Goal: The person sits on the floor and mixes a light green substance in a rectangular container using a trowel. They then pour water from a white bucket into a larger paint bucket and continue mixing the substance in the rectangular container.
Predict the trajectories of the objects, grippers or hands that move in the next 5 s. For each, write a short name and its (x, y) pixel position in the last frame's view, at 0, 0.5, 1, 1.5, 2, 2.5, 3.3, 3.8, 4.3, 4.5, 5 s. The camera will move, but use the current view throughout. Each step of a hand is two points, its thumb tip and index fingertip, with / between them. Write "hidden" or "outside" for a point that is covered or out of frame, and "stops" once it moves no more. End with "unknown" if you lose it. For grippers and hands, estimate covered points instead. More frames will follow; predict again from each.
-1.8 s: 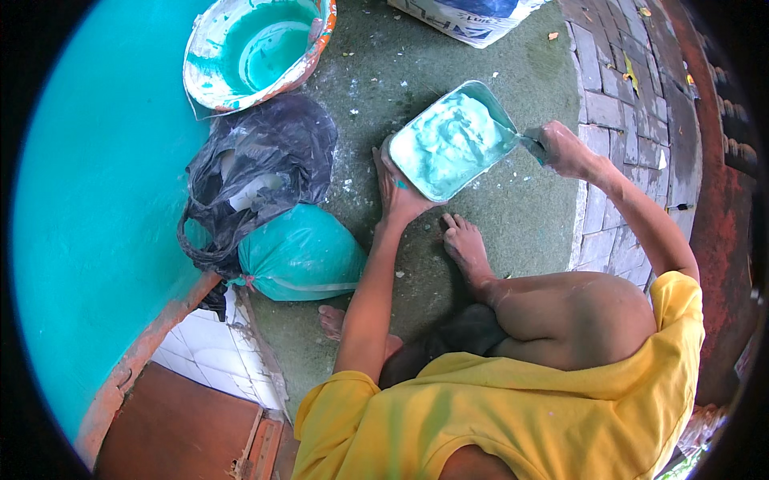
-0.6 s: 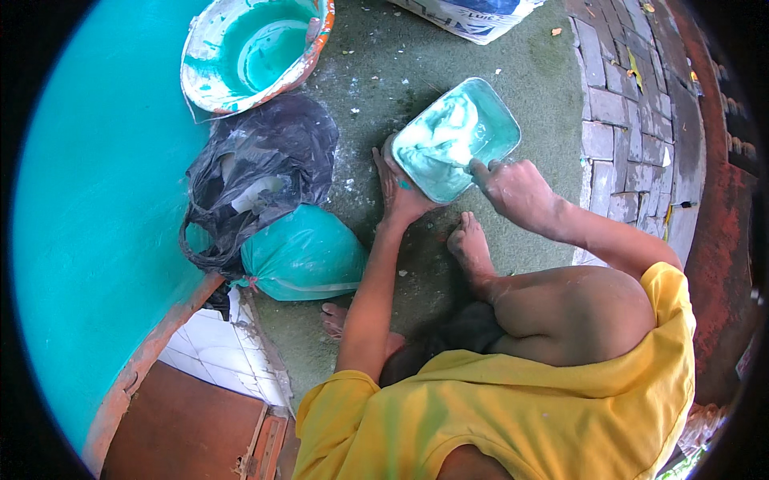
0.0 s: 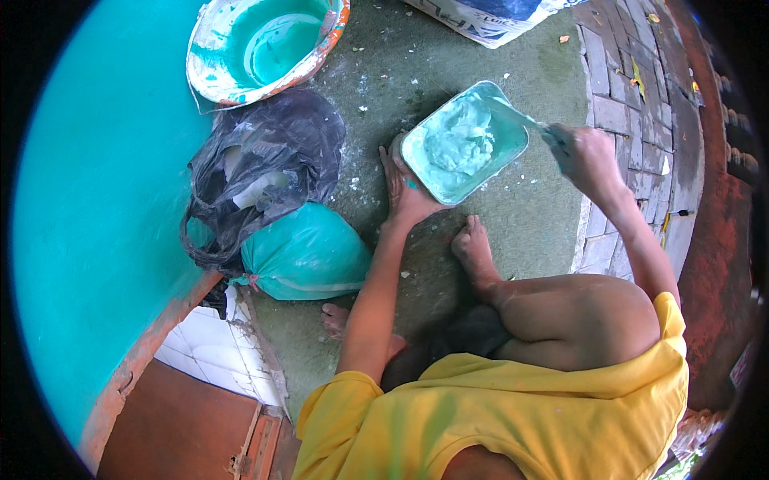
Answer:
paint-covered trowel: (531, 124) (502, 168) (499, 146) (518, 137) (530, 133) (486, 166) (512, 134) (505, 136) (522, 122) (494, 147) (509, 171)
right hand: (552, 142)/(554, 137) (526, 182)/(526, 168) (503, 146)/(519, 146) (532, 139)/(547, 149) (549, 143)/(562, 144) (502, 178)/(501, 168) (515, 136)/(532, 136) (512, 135)/(522, 134) (544, 138)/(552, 143) (511, 163)/(508, 160) (527, 181)/(540, 180)

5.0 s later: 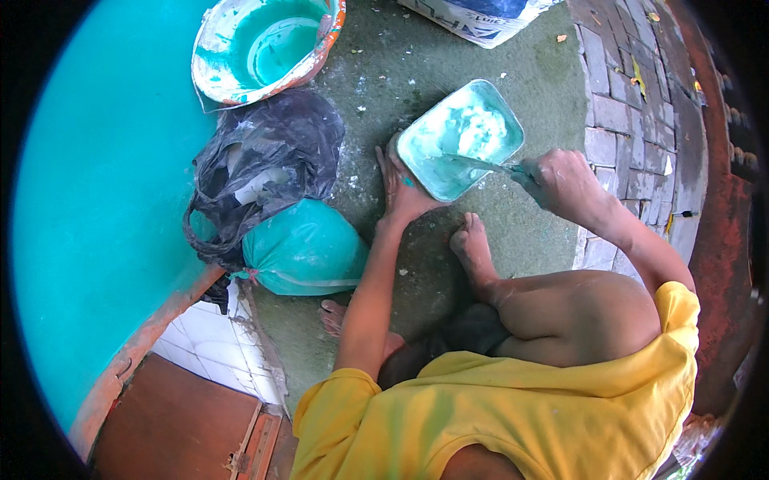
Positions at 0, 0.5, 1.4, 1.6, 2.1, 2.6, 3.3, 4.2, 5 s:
paint-covered trowel: (502, 169) (509, 131) (528, 145) (518, 150) (511, 146) (505, 123) (513, 132) (519, 142) (500, 150)
left hand: (452, 196)/(400, 138) (451, 199)/(402, 140) (467, 187)/(411, 128) (467, 188)/(412, 129) (453, 196)/(399, 138) (449, 197)/(395, 139) (452, 197)/(399, 137) (463, 189)/(405, 129) (460, 192)/(405, 133)
right hand: (521, 178)/(534, 177) (528, 134)/(538, 134) (542, 149)/(552, 144) (529, 156)/(543, 153) (528, 151)/(530, 150) (502, 126)/(519, 125) (511, 135)/(531, 135) (534, 149)/(542, 149) (506, 151)/(523, 153)

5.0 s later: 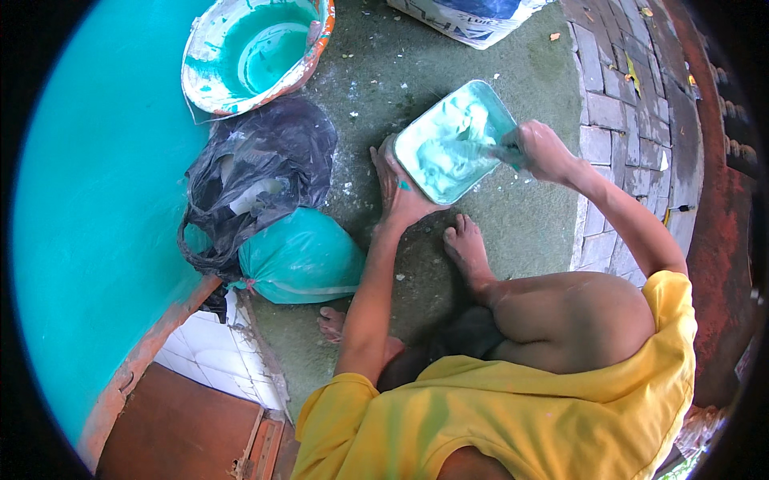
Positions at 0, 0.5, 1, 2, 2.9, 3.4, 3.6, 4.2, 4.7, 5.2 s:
paint-covered trowel: (493, 152) (511, 136) (473, 167) (494, 134) (503, 127) (460, 172) (487, 158) (465, 132) (472, 147) (492, 136)
right hand: (499, 153)/(515, 154) (526, 144)/(532, 143) (497, 179)/(492, 173) (524, 135)/(508, 131) (516, 128)/(521, 124) (489, 183)/(472, 166) (519, 162)/(502, 150) (484, 142)/(479, 138) (500, 154)/(492, 150) (516, 140)/(510, 137)

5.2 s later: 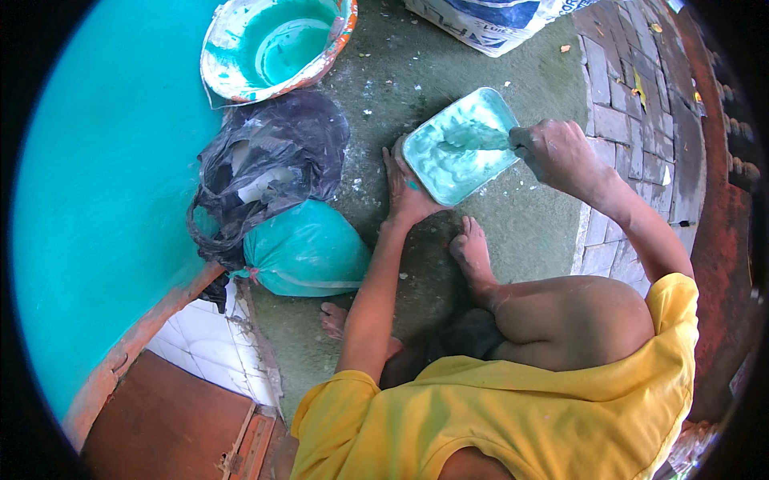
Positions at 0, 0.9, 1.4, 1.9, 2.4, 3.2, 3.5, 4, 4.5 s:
paint-covered trowel: (505, 140) (502, 107) (532, 134) (525, 162) (515, 176) (483, 200) (488, 183) (513, 154) (499, 164)
left hand: (451, 203)/(404, 143) (457, 194)/(412, 129) (454, 193)/(408, 132) (468, 195)/(416, 136) (473, 192)/(424, 137) (473, 205)/(419, 155) (466, 208)/(412, 157) (451, 207)/(403, 154) (443, 205)/(395, 148)
right hand: (528, 145)/(522, 143) (509, 110)/(482, 103) (548, 139)/(553, 136) (544, 172)/(548, 167) (524, 185)/(539, 188) (502, 194)/(492, 204) (519, 187)/(500, 184) (521, 162)/(522, 175) (520, 176)/(528, 167)

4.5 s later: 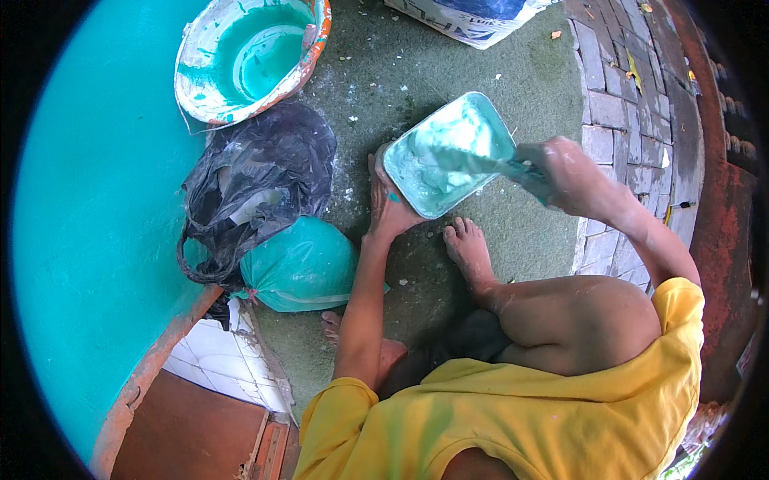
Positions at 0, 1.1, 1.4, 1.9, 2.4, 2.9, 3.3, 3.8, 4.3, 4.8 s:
paint-covered trowel: (495, 166) (466, 181) (453, 171) (455, 159) (469, 150) (486, 143) (462, 169) (449, 172) (451, 145) (507, 109)
right hand: (518, 178)/(525, 167) (499, 191)/(482, 179) (482, 181)/(465, 173) (485, 171)/(470, 162) (500, 160)/(488, 152) (515, 155)/(505, 150) (492, 173)/(486, 169) (481, 175)/(471, 170) (478, 133)/(461, 132) (529, 108)/(533, 109)

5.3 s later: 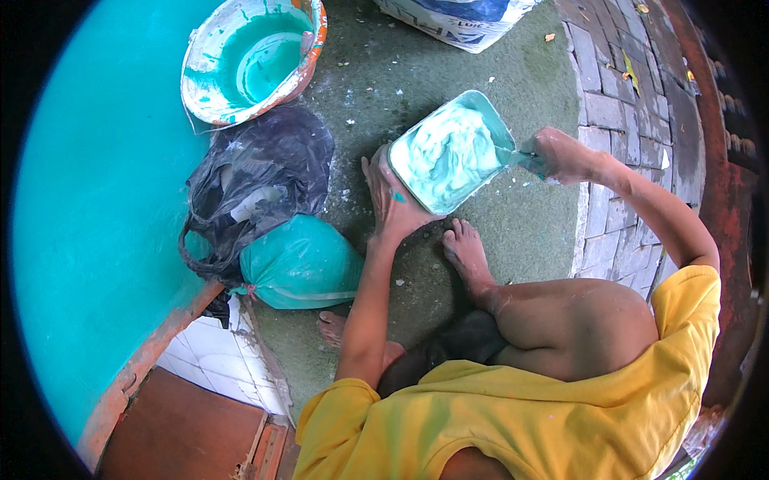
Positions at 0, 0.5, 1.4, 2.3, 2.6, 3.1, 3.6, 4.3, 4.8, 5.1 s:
paint-covered trowel: (513, 157) (498, 190) (498, 172) (475, 175) (482, 126) (506, 160) (477, 188) (494, 164) (492, 123) (436, 127)
left hand: (449, 204)/(392, 148) (461, 208)/(401, 153) (447, 218)/(389, 169) (450, 216)/(393, 164) (447, 218)/(390, 168) (449, 208)/(388, 155) stops
right hand: (537, 170)/(537, 162) (521, 202)/(520, 197) (510, 173)/(514, 193) (509, 187)/(498, 177) (512, 140)/(504, 130) (524, 164)/(527, 162) (492, 186)/(492, 202) (497, 168)/(513, 166) (515, 132)/(515, 129) (453, 130)/(455, 129)

